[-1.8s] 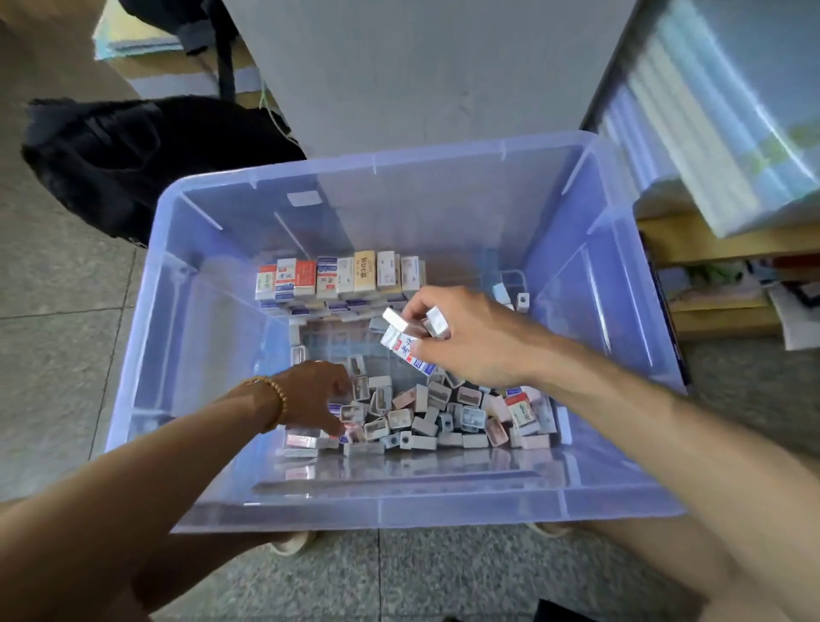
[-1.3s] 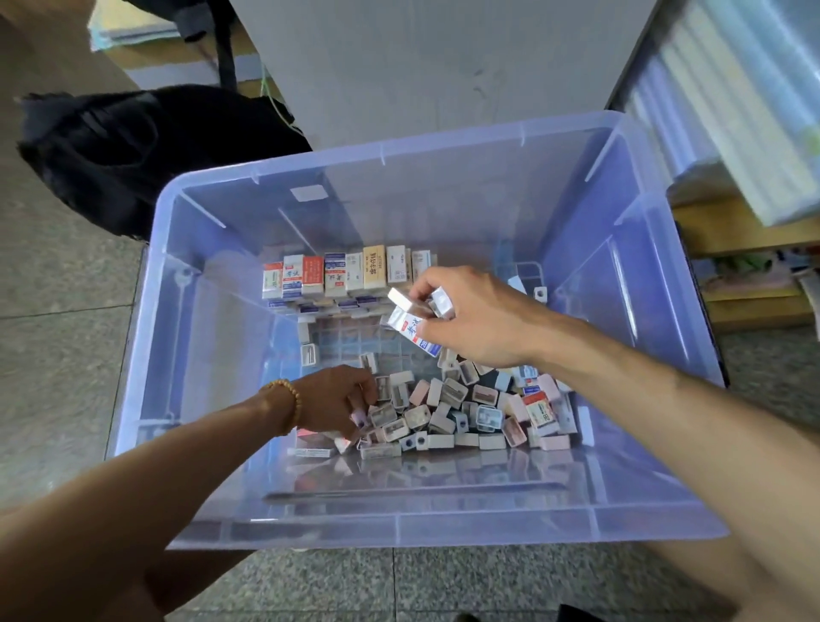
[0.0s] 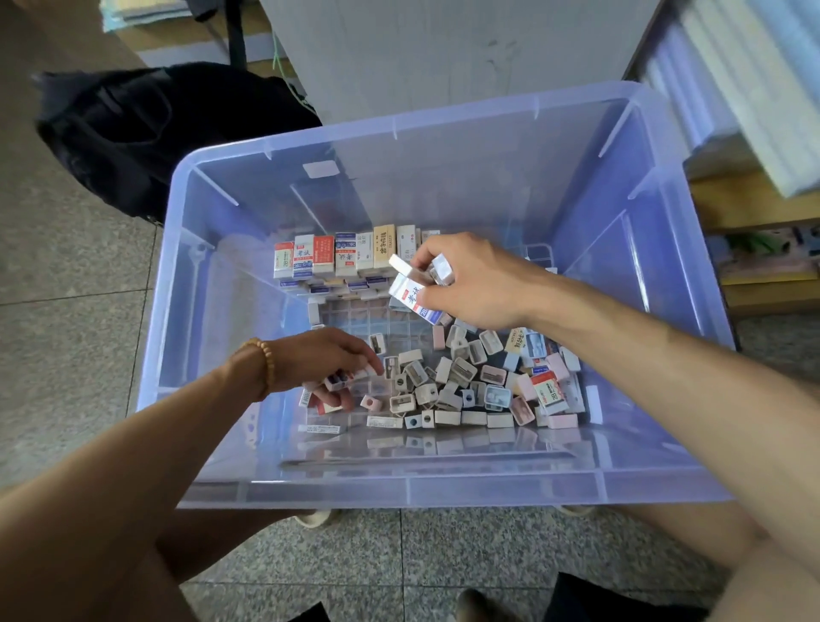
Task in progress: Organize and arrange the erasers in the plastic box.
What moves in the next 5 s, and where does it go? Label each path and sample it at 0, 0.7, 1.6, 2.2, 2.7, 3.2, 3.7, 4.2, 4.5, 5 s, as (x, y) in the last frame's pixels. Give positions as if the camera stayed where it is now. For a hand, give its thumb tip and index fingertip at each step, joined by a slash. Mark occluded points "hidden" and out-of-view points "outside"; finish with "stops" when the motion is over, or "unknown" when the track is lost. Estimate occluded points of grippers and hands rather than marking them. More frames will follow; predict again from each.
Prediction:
white and blue eraser: (416, 299) (395, 242) (425, 240) stops
white and blue eraser: (340, 380) (361, 280) (351, 265) (349, 257) (356, 256) (354, 254) (355, 255) (372, 257) (397, 275) (450, 269)
red-sleeved eraser: hidden hidden hidden hidden (476, 290) (459, 268) (455, 269) (430, 268) hidden hidden
left hand: (362, 364)/(379, 377) (376, 291)/(366, 310) (373, 268)/(362, 280) (375, 259)/(363, 273) (383, 256)/(373, 269) (382, 257)/(370, 269) (382, 260)/(370, 273) (394, 266)/(385, 272) (412, 282)/(410, 293) (388, 274)/(385, 292)
right hand: (417, 291)/(407, 275) (382, 268)/(382, 265) (424, 244)/(441, 253) (463, 313)/(462, 308) (466, 276)/(469, 270) (470, 267)/(484, 252) (461, 271)/(472, 271) (473, 228)/(458, 233) (406, 315)/(401, 250) (451, 294)/(459, 258)

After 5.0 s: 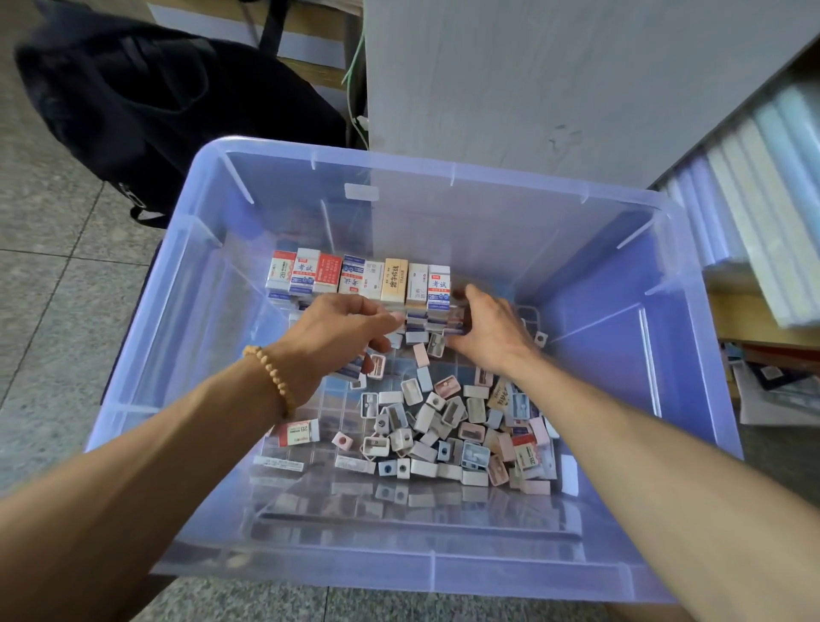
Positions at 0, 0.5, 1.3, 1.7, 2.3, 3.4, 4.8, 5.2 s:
white and blue eraser: (351, 364) (366, 361) (358, 352) (375, 346) hidden (398, 336) (403, 342) (409, 346)
tan eraser: (500, 390) (500, 389) (503, 419) (496, 398) (499, 293) (494, 307) hidden hidden
red, white and green eraser: (525, 453) (525, 453) hidden hidden hidden (477, 317) (481, 322) (488, 317)
white and blue eraser: (518, 404) hidden hidden hidden (472, 301) (458, 309) stops
left hand: (402, 313)/(393, 330) (411, 312)/(408, 325) (399, 296)/(397, 308) (394, 329)/(412, 306) (401, 338)/(414, 312) (406, 321)/(408, 330) (413, 326)/(407, 335) (416, 330)/(409, 340)
right hand: (444, 340)/(457, 305) (508, 388)/(492, 371) (522, 464)/(510, 429) (506, 440)/(512, 411) (466, 298)/(467, 307) (482, 309)/(480, 314) (466, 350)/(471, 308) (474, 336)/(490, 308)

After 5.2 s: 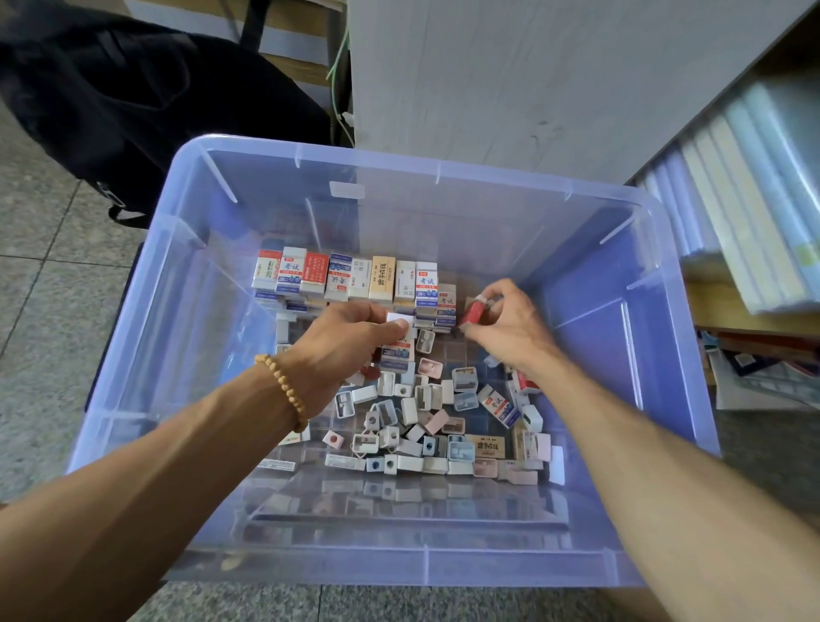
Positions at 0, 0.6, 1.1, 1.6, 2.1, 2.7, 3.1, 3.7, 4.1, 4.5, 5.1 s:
white and blue eraser: (398, 341) (399, 339) (412, 326) (476, 301) hidden hidden hidden (466, 307) (466, 307) (466, 307) hidden
white eraser with red and blue label: hidden hidden (368, 358) (379, 350) (392, 341) (449, 301) (447, 304) (446, 304) (446, 304) (446, 304) hidden
white and blue eraser: (498, 407) (498, 407) (498, 407) (498, 407) (498, 407) (498, 407) (498, 407) (488, 432) (480, 448) (469, 413) (450, 352)
left hand: (405, 325)/(398, 335) (399, 324)/(393, 334) (400, 329)/(399, 329) (387, 335)/(404, 324) (397, 328)/(397, 322) (399, 392)/(397, 372) (390, 424)/(396, 387) (360, 456)/(399, 412) (334, 457)/(376, 416) (311, 441)/(349, 397) (292, 462)/(324, 414)
right hand: (461, 330)/(477, 302) (457, 331)/(468, 312) (428, 337)/(410, 284) (459, 325)/(474, 289) (440, 344)/(432, 294) (450, 321)/(450, 286) (440, 319)/(448, 296) (506, 416)/(485, 400) (484, 459)/(479, 440) (490, 416)/(479, 406) (455, 365)/(444, 345)

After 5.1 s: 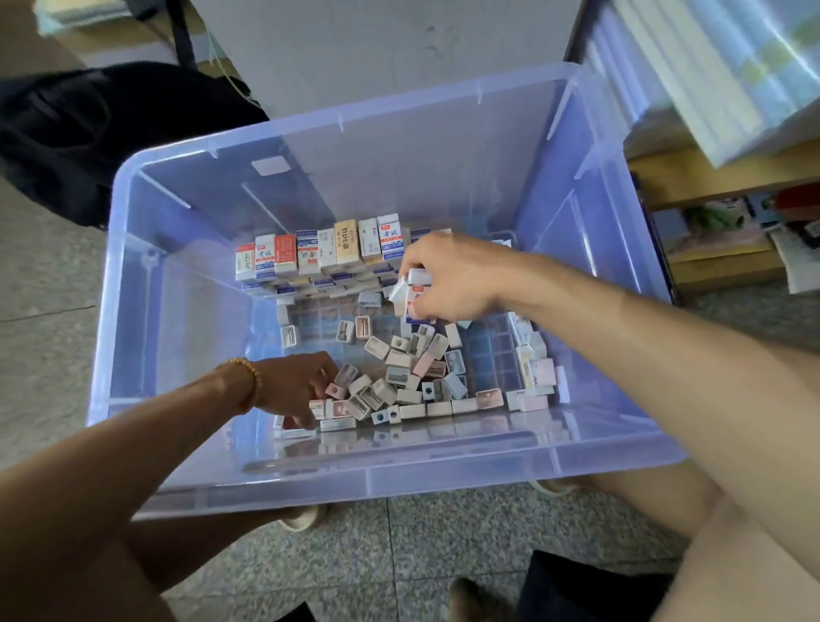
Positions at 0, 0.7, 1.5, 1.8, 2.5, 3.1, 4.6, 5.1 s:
white and blue eraser: (416, 296) (390, 296) (368, 276) (372, 270) (412, 223) (429, 229) (459, 236) (436, 243)
tan eraser: hidden hidden (386, 300) (388, 293) (419, 248) (425, 246) (410, 238) (410, 238)
white and blue eraser: hidden hidden (312, 421) (321, 417) (365, 390) (355, 315) (368, 265) (375, 267)
red, white and green eraser: (336, 405) (336, 405) (336, 405) (336, 405) (364, 402) (365, 328) (369, 271) (364, 273)
left hand: (312, 426)/(335, 381) (329, 426)/(336, 395) (296, 432)/(319, 411) (305, 423)/(321, 416) (360, 411)/(352, 399) (362, 342)/(355, 340) (382, 286)/(380, 284) (382, 286)/(374, 285)
right hand: (421, 308)/(414, 292) (381, 307)/(372, 294) (356, 291)/(356, 278) (358, 285)/(356, 270) (398, 233)/(394, 221) (425, 234)/(428, 225) (449, 242)/(458, 228) (429, 244)/(435, 233)

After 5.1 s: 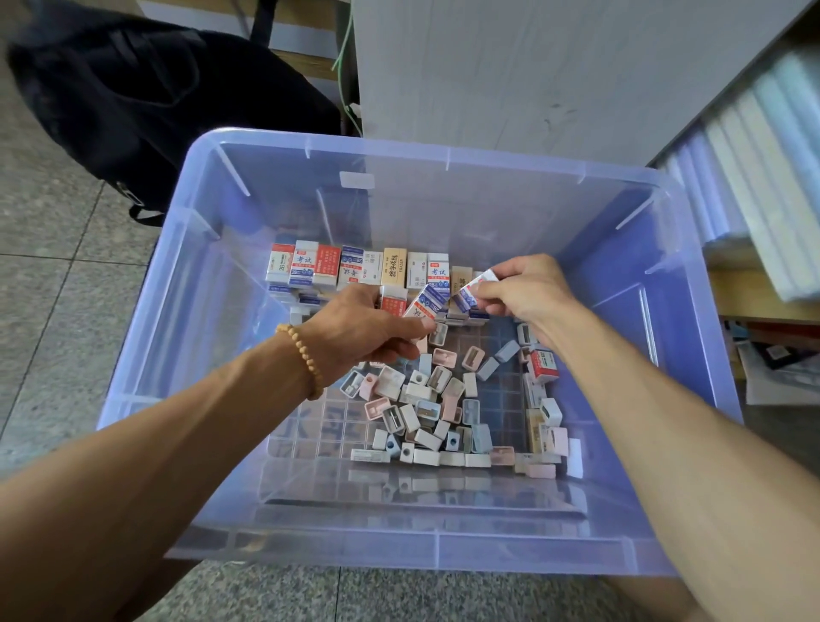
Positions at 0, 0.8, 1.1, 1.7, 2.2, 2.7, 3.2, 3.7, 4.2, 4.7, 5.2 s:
white and blue eraser: (475, 291) (458, 285) (459, 285) (459, 284) hidden hidden hidden hidden hidden hidden hidden
white and blue eraser: (427, 305) (435, 314) (443, 297) (482, 288) hidden hidden hidden (482, 288) stops
red, white and green eraser: (393, 303) (404, 308) (405, 299) (419, 307) (450, 323) (461, 293) (458, 284) stops
white eraser: (370, 455) (370, 455) (370, 455) (370, 455) (370, 455) (370, 455) (370, 455) (372, 452) (374, 449) (376, 425) (377, 394)
left hand: (433, 326)/(420, 322) (430, 328)/(426, 324) (438, 318)/(438, 312) (431, 299)/(430, 309) (459, 321)/(445, 320) (416, 376)/(410, 358) (378, 412)/(388, 351) (374, 459)/(388, 432) (366, 459)/(397, 433) (393, 391)/(414, 360) (399, 369)/(411, 338)
right hand: (470, 291)/(479, 282) (472, 279)/(481, 278) (450, 275)/(448, 289) (478, 279)/(493, 279) (438, 284)/(441, 302) (464, 273)/(464, 275) (456, 278)/(469, 284) (491, 381)/(491, 393) (519, 425)/(497, 438) (546, 427)/(519, 434) (552, 471)/(523, 443)

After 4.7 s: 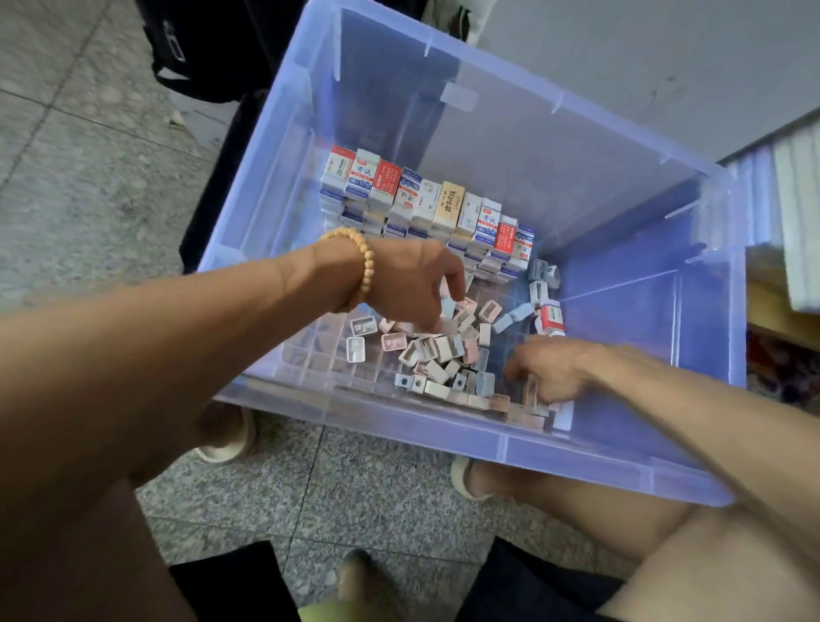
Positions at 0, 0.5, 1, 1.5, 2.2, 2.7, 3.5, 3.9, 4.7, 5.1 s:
tan eraser: (530, 391) (534, 394) (517, 364) (487, 322) (485, 281) (530, 246) (538, 235) (538, 235) hidden hidden
white eraser: (416, 347) (437, 315) (465, 272) (465, 291) (464, 261) (498, 251) (515, 247) (558, 240) (539, 239) (535, 232)
white eraser: hidden hidden hidden hidden (427, 309) (460, 294) (475, 290) (487, 271) (507, 237) (506, 227)
left hand: (438, 319)/(460, 295) (460, 297)/(473, 272) (448, 284)/(494, 271) (476, 316)/(462, 319) (470, 276)/(463, 296) (489, 254)/(493, 285) (501, 262)/(512, 273) (518, 215)/(519, 212) (498, 248)/(505, 223) (479, 249)/(494, 220)
right hand: (546, 384)/(516, 387) (545, 420)/(517, 395) (521, 392)/(509, 371) (486, 356)/(478, 319) (485, 284)/(484, 272) (523, 241)/(544, 235) (508, 251)/(500, 254) (543, 236)/(547, 233) (512, 267)/(525, 244) (512, 257)/(525, 242)

